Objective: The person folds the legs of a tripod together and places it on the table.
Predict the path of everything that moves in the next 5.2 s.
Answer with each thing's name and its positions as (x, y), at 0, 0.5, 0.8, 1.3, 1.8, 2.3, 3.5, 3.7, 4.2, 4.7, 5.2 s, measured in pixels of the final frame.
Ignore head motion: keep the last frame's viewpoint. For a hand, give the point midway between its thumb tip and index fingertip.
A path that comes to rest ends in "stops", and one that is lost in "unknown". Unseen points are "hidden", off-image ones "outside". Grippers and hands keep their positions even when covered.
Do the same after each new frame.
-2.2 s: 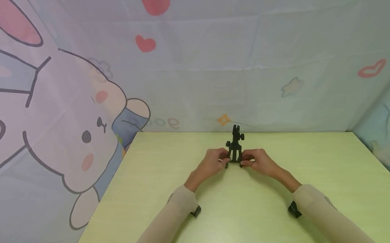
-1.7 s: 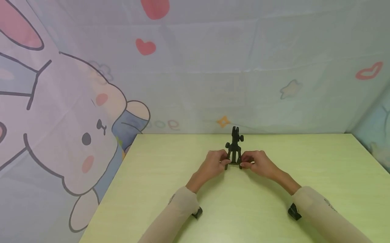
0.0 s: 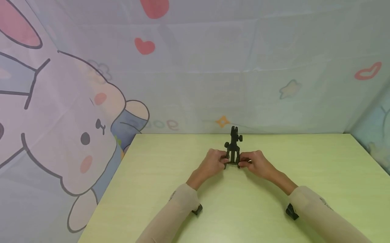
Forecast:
left hand: (221, 159) (221, 158) (221, 158) (223, 157) (224, 157) (223, 158) (226, 157) (226, 156) (224, 150) (227, 138) (233, 133)

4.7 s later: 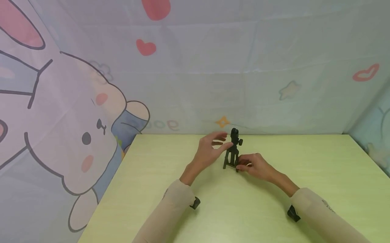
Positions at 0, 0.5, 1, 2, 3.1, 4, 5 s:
left hand: (227, 138) (233, 133) stops

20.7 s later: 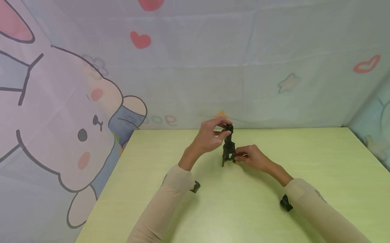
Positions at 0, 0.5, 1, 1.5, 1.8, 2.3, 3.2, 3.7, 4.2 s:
left hand: (228, 129) (228, 129) (228, 129) (228, 129) (229, 129) (230, 129) (226, 130) (217, 128) (210, 134)
right hand: (230, 156) (230, 156) (230, 156) (230, 156) (229, 156) (224, 156) (224, 155) (230, 152) (238, 147)

